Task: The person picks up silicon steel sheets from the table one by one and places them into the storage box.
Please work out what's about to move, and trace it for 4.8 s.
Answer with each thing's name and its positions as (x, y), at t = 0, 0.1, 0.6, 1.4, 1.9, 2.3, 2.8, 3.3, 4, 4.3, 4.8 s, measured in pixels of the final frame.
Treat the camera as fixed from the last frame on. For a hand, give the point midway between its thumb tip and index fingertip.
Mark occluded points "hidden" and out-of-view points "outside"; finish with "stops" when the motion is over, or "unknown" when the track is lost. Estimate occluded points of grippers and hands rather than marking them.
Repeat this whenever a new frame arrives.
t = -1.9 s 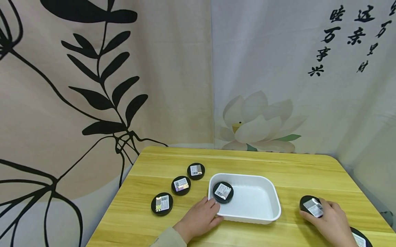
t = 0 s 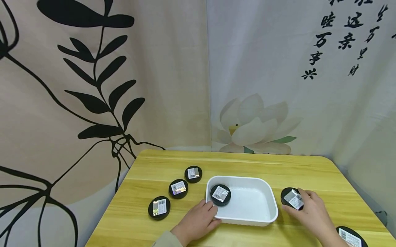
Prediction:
small black round disc with barcode label: (293, 198) (292, 198) (286, 195) (278, 193) (272, 190) (268, 189) (262, 188) (256, 187) (251, 186) (248, 185) (246, 185)
right hand: (285, 195) (285, 195) (280, 193) (271, 191) (266, 189) (261, 188) (255, 188) (248, 187) (244, 186) (241, 185) (238, 185)

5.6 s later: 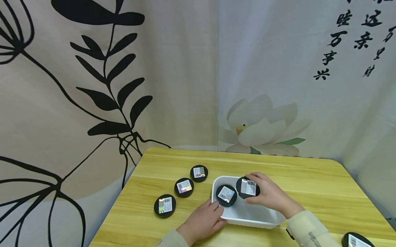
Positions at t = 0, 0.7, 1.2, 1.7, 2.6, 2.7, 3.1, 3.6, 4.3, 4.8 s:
small black round disc with barcode label: (247, 187) (240, 187) (236, 188) (233, 190) (228, 189) stops
right hand: (240, 188) (233, 188) (230, 189) (226, 191) (222, 190) (221, 190) (221, 190) (220, 191) stops

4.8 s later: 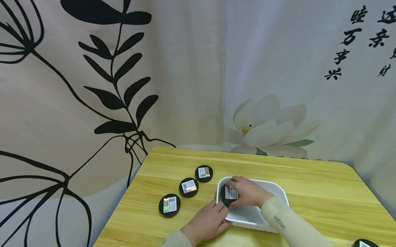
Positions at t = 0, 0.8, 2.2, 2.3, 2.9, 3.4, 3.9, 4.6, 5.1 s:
right hand: (224, 194) (224, 195) (225, 192) (226, 192) (231, 191) (234, 191) (237, 193) (242, 196) (246, 199)

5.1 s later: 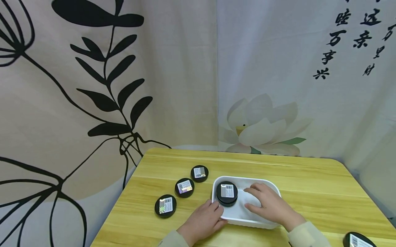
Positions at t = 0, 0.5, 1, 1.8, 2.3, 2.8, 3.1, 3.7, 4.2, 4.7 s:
right hand: (241, 197) (246, 199) (250, 202) (255, 204) (257, 205) (260, 206) (264, 206) (269, 206) (278, 208) (284, 210)

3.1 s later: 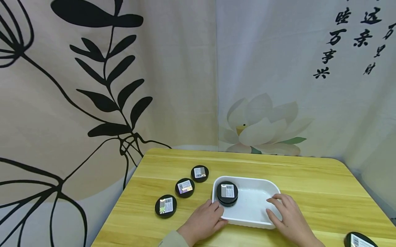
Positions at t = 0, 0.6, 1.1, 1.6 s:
right hand: (264, 206) (269, 206) (279, 208) (284, 210)

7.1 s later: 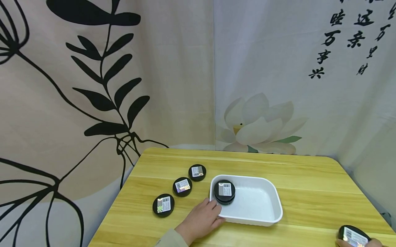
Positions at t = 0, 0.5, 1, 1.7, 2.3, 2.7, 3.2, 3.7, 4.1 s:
larger black round disc with white label: hidden (352, 230) (348, 225) (341, 218) (336, 215) (333, 212) (328, 209) (321, 206) (315, 203)

